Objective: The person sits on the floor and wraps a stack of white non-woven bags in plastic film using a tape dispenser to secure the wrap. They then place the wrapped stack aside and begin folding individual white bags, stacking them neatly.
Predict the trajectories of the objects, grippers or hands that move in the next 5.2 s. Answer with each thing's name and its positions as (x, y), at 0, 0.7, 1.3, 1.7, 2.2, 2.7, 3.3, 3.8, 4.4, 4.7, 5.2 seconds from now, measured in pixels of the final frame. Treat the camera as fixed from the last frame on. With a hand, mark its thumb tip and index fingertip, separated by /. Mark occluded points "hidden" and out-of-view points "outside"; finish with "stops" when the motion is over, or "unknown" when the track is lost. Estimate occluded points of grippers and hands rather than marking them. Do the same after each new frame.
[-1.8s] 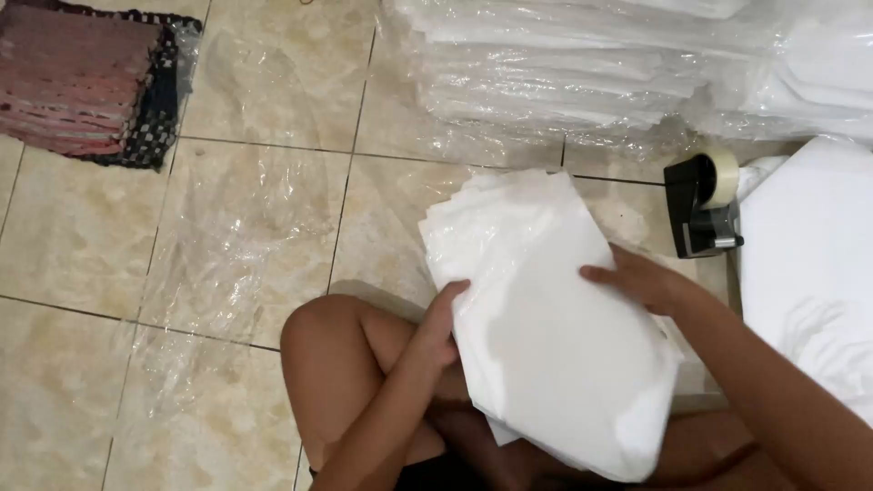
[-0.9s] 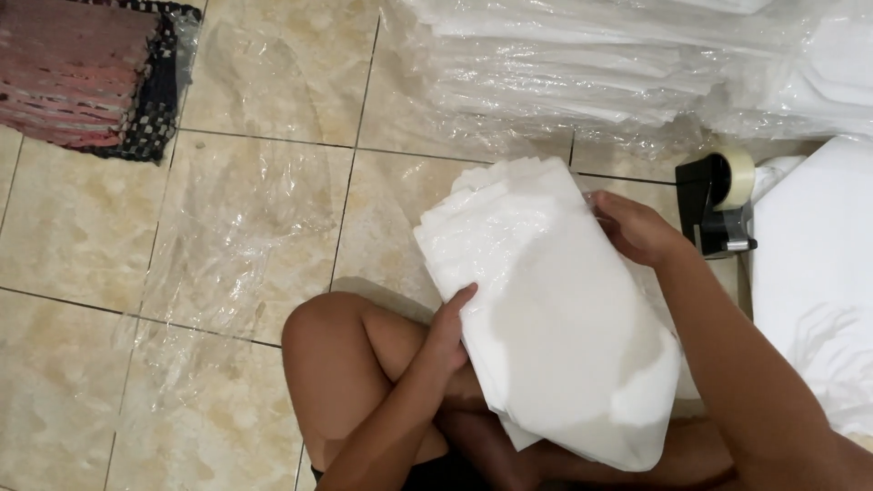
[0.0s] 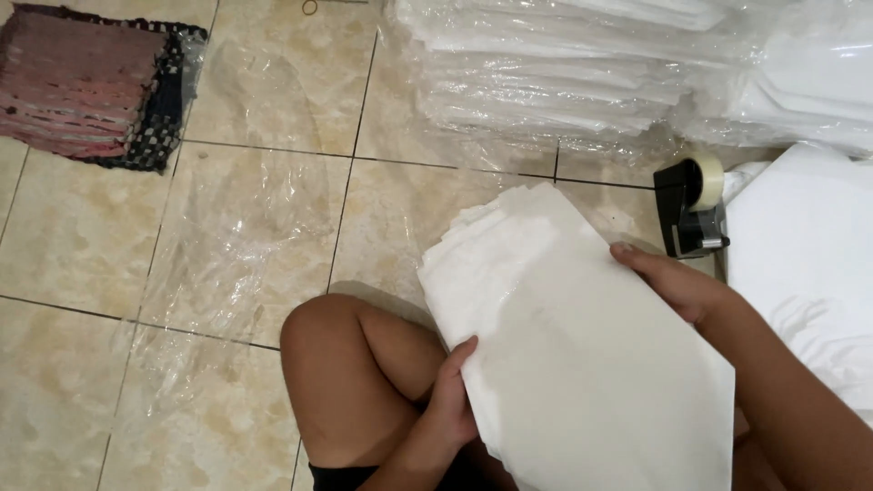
stack of white bags in clear plastic: (573, 348) (550, 281) (548, 161) (496, 124) (512, 246) (528, 228) (486, 225) (483, 224) (493, 223) stops
left hand: (478, 340)/(510, 338) (442, 305)/(450, 280) (381, 236)/(422, 241) (185, 93)/(281, 92) (614, 404)/(634, 349) (560, 283)/(552, 239) (521, 269)/(508, 222) (615, 276)/(623, 239) (621, 217)/(637, 207) (622, 221)/(625, 203) (684, 182)/(641, 180)
right hand: (611, 247)/(594, 258) (665, 213)/(637, 182) (762, 56)/(719, 82) outside (678, 93)/(656, 64) (693, 226)/(708, 206) (608, 227)/(630, 223) (632, 257)/(646, 270) (626, 276)/(648, 260) (627, 279)/(642, 244) (598, 278)/(624, 240)

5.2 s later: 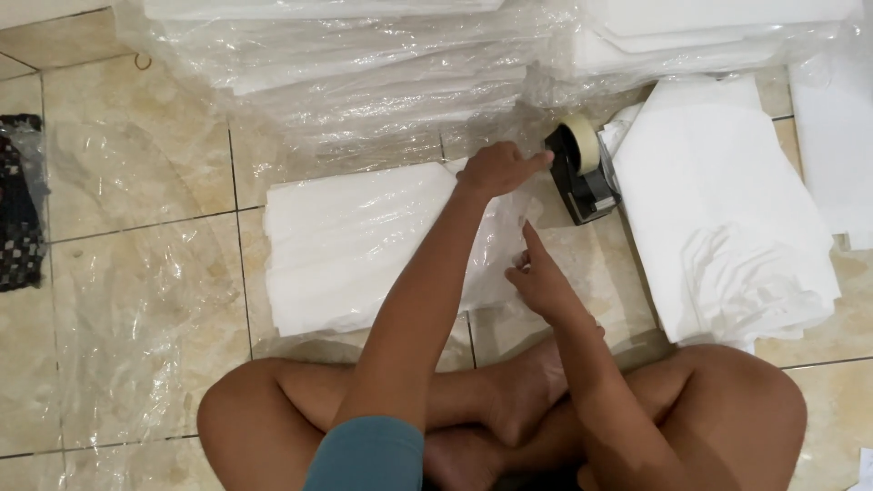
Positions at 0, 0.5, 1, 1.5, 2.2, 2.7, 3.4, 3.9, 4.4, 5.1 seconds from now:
piece of clear tape: hidden hidden hidden hidden hidden hidden hidden (609, 193) (604, 213) (485, 240)
left hand: (554, 158)/(523, 160) (521, 163)/(518, 173) (492, 150)/(494, 152) (498, 191)/(513, 178) (483, 250)/(482, 217) (473, 252)/(481, 214) (481, 254)/(483, 220) stops
right hand: (508, 271)/(525, 224) (492, 276)/(529, 234) (485, 286)/(490, 247) (483, 280)/(482, 249) (481, 268)/(498, 248) (483, 272)/(477, 249) (625, 185)/(629, 177) (616, 185)/(612, 194) (606, 208)/(602, 208) (488, 242)/(490, 237)

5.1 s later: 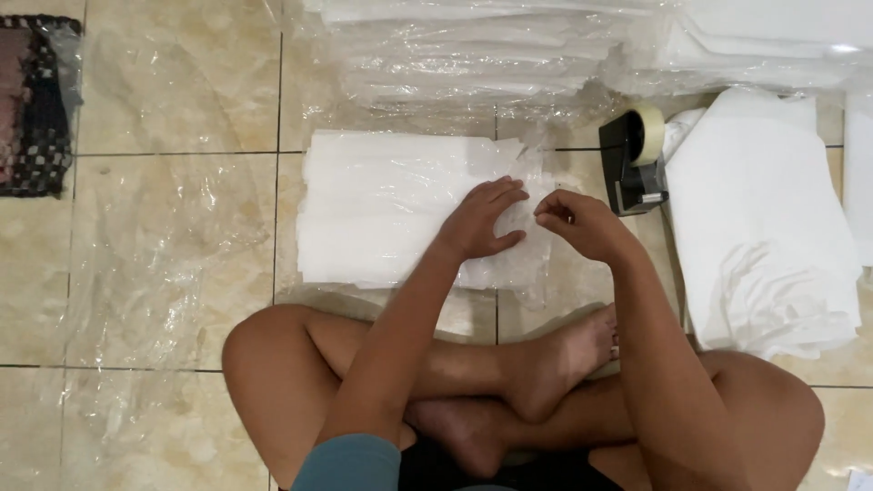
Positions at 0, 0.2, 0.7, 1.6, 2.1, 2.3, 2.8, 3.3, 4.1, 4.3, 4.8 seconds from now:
piece of clear tape: (537, 217) (531, 210) (523, 202) (519, 196) (519, 200) (531, 172) (523, 196) (529, 211) (523, 215) (521, 216) hidden
left hand: (525, 232)/(526, 195) (519, 210)/(527, 190) (513, 202)/(519, 205) (507, 198)/(506, 209) (510, 202)/(510, 212) (509, 197)/(510, 210) (509, 194)/(513, 204) (510, 205)/(506, 213) (520, 221)/(518, 215) (515, 216)/(499, 223) (501, 215)/(481, 218)
right hand: (541, 218)/(541, 215) (537, 214)/(535, 212) (525, 213)/(526, 211) (520, 204)/(527, 206) (518, 208)/(531, 208) (541, 159)/(537, 165) (531, 202)/(531, 194) (533, 211)/(534, 214) (517, 220)/(537, 209) stops

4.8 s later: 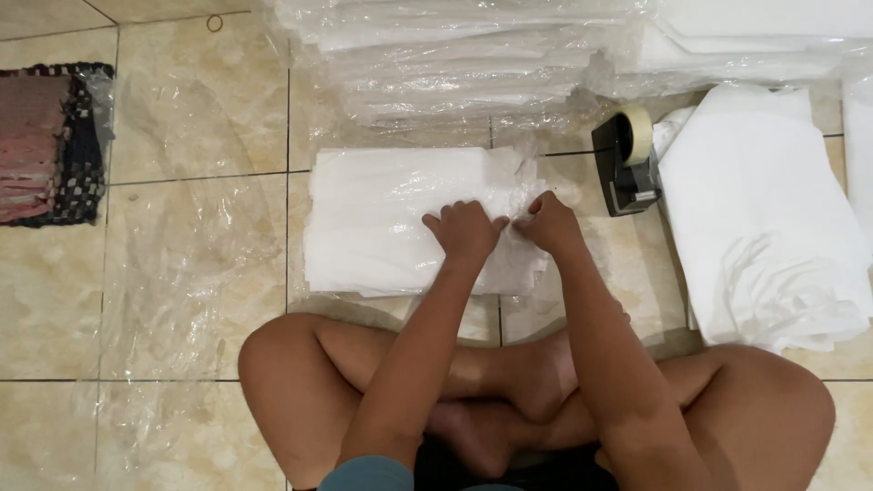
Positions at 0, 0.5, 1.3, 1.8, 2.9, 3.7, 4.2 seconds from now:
stack of white bags in clear plastic: (423, 222) (425, 220) (414, 222) (413, 222) (493, 202) (495, 226) (493, 227)
left hand: (498, 219)/(480, 223) (514, 224)/(511, 219) (489, 226)/(484, 228) (475, 223)/(458, 211) (364, 304)/(413, 218) (384, 209)/(370, 225) (389, 215)/(365, 233)
right hand: (514, 224)/(532, 214) (566, 219)/(561, 219) (529, 218)/(546, 218) (522, 223)/(543, 221) (514, 257)/(469, 210) (598, 224)/(631, 225) (587, 243)/(605, 223)

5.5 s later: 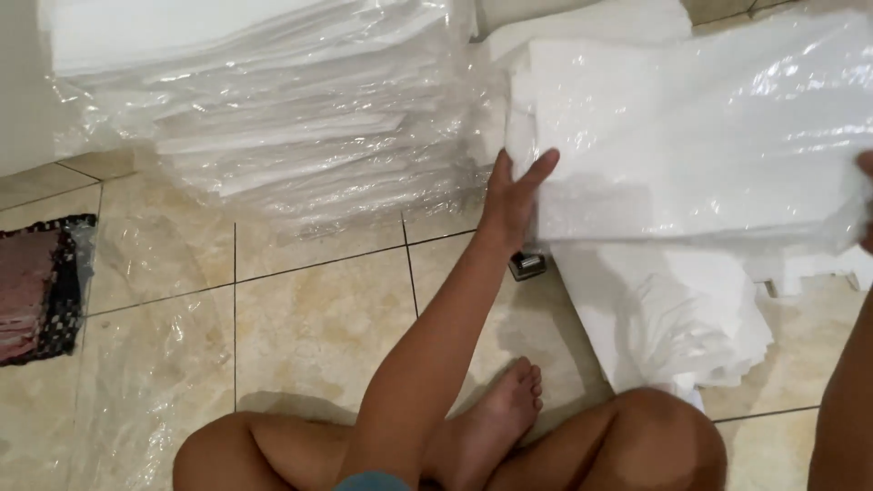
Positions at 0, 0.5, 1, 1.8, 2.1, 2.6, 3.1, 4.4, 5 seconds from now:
stack of white bags in clear plastic: (689, 143) (604, 62) stops
thin bunch of folded white bags: hidden (718, 148) (718, 148) (809, 167) (838, 182) (768, 234) (685, 275) hidden hidden
pile of unfolded white tote bags: hidden hidden hidden outside outside outside outside (760, 335) (712, 276)
single white tote bag: hidden hidden hidden hidden hidden hidden hidden (808, 357) (735, 302)
left hand: (554, 153)/(503, 151) (502, 56)/(450, 73) (580, 151)/(576, 95) (761, 258)/(740, 228) (798, 203)/(720, 207) (740, 237)/(712, 234) (647, 276)/(628, 279) (554, 361)/(539, 329) (522, 376)/(521, 360)

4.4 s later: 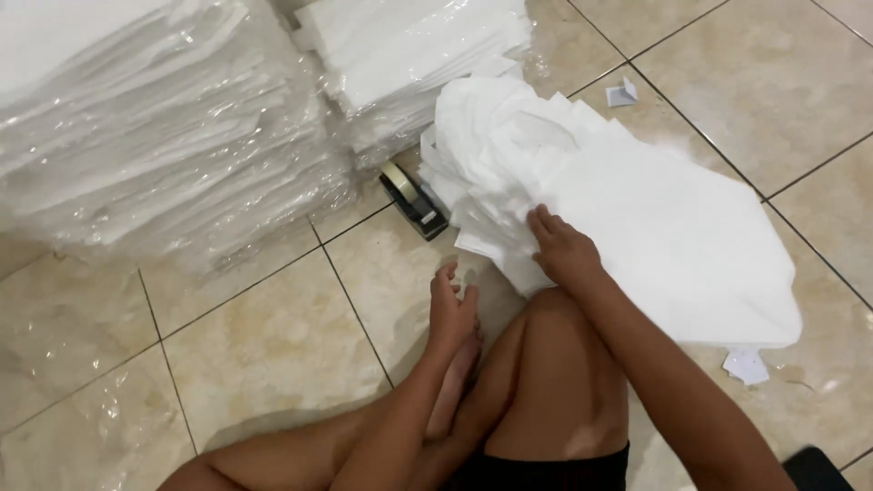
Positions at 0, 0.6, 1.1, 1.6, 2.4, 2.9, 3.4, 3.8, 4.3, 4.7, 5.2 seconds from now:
pile of unfolded white tote bags: (628, 218) (585, 183) stops
single white tote bag: (655, 218) (591, 191) (511, 223) (332, 247) (340, 301) (334, 301) (336, 299) (336, 304) (337, 308) (337, 310) (335, 302)
left hand: (471, 288)/(454, 267) (445, 308)/(444, 298) (384, 305)/(393, 271) (273, 322)/(256, 315) (254, 336)/(251, 326) (424, 314)/(410, 283) (395, 300)/(386, 272) (395, 303)/(374, 274) (380, 304)/(362, 279) stops
right hand: (540, 258)/(534, 215) (491, 212)/(484, 170) (431, 276)/(410, 265) (410, 276)/(414, 259) (428, 275)/(458, 263) (432, 267)/(443, 262) (421, 312)/(414, 303) (391, 274)/(398, 242) (386, 279)/(394, 243) (397, 297)/(399, 254) (393, 278)/(393, 242)

